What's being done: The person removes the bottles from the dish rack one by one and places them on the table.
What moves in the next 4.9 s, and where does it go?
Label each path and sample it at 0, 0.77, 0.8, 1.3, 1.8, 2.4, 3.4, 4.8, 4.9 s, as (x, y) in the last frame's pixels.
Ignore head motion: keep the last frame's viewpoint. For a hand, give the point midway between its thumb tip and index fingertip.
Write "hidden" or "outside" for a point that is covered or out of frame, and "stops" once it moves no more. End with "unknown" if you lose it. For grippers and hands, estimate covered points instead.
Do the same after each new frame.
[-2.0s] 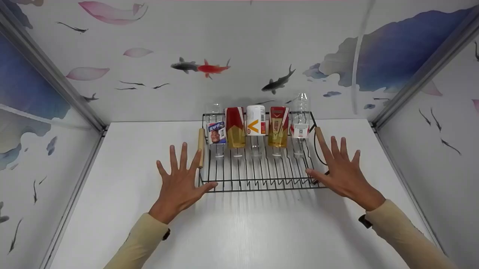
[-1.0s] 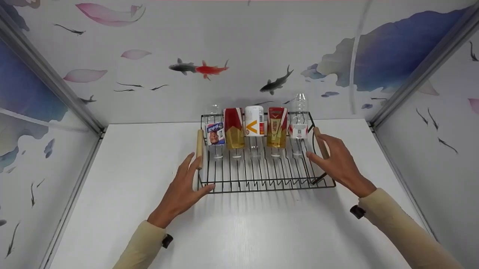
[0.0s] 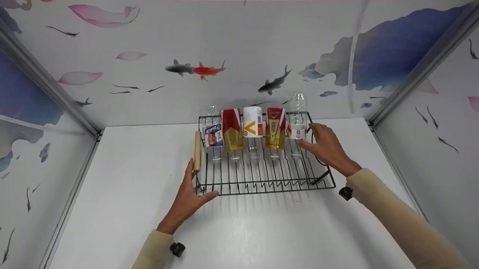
clear plastic water bottle with red and white label: (298, 126) (297, 124) (296, 124) (298, 122) (300, 119) (301, 124) (301, 146) (285, 165) (283, 166)
right hand: (307, 133) (301, 127) (301, 127) (298, 127) (302, 125) (304, 129) (303, 148) (290, 170) (289, 171)

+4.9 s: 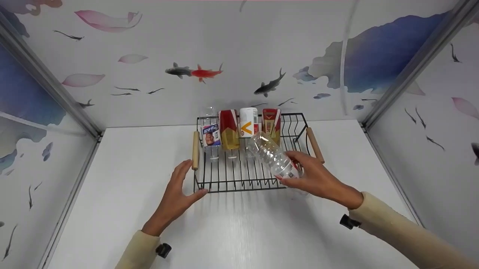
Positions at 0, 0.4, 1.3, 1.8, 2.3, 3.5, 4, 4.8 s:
clear plastic water bottle with red and white label: (277, 162) (274, 166) (269, 176) (263, 182) (260, 190) (254, 198) (254, 201) (252, 194)
left hand: (205, 175) (209, 176) (221, 184) (229, 186) (236, 189) (253, 198) (255, 201) (251, 196)
right hand: (283, 168) (281, 173) (275, 182) (273, 187) (269, 193) (265, 198) (264, 200) (265, 190)

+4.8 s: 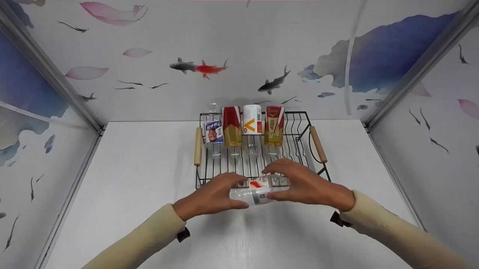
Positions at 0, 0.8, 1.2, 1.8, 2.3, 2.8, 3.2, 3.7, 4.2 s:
clear plastic water bottle with red and white label: (254, 191) (255, 179) (249, 172) (200, 144) (176, 136) (178, 134) (180, 132) stops
left hand: (253, 193) (252, 182) (246, 178) (203, 152) (183, 146) (183, 140) stops
right hand: (267, 187) (267, 168) (271, 156) (274, 152) (276, 153) (279, 149) (282, 146) (285, 143) (288, 141)

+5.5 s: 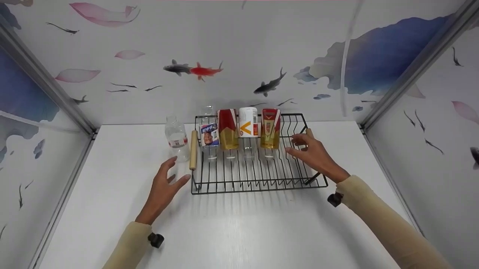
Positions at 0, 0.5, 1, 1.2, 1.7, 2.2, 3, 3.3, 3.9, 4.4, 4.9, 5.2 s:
plastic bottle with red and gold label: (270, 132) (270, 132) (270, 132) (270, 132) (270, 132) (270, 132) (271, 130) (270, 131) (276, 129) (285, 128) (286, 132) (283, 138)
left hand: (189, 165) (200, 171) (204, 172) stops
right hand: (291, 143) (289, 141) (284, 140) (282, 140) (279, 139) (278, 138) (274, 141) (275, 141) (281, 141) (290, 140) (292, 145) (290, 149)

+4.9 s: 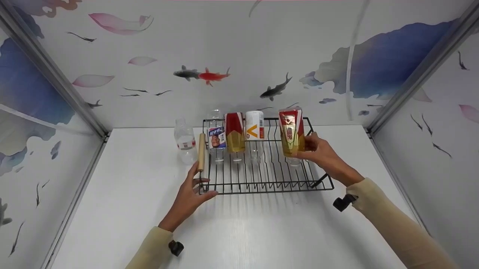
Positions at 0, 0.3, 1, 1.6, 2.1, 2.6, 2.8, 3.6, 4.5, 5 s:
plastic bottle with red and gold label: (292, 135) (289, 140) (280, 154) (275, 161) (273, 164) (272, 167) (272, 168) (269, 179) (268, 188) (267, 192)
left hand: (212, 176) (212, 175) (212, 175) (212, 173) (213, 174) (220, 177) (222, 176) (236, 180) (253, 187) (263, 198)
right hand: (298, 147) (296, 152) (290, 165) (287, 172) (287, 175) (287, 177) (287, 177) (285, 185) (283, 190) (282, 192)

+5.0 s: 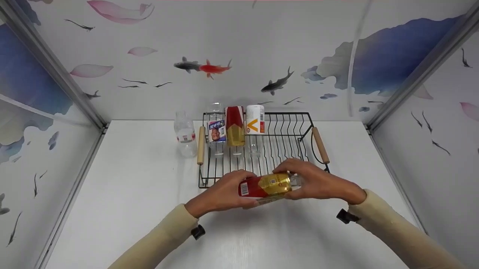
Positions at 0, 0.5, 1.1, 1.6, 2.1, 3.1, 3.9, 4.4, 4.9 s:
plastic bottle with red and gold label: (267, 186) (269, 188) (264, 188) (255, 183) (243, 182) (212, 173) (183, 165) (170, 163) (163, 160)
left hand: (263, 191) (269, 197) (266, 196) (256, 189) (247, 188) (218, 180) (190, 171) (177, 168) (171, 166)
right hand: (282, 187) (278, 186) (277, 175) (276, 173) (276, 171) (275, 163) (275, 160) (275, 157) (276, 152)

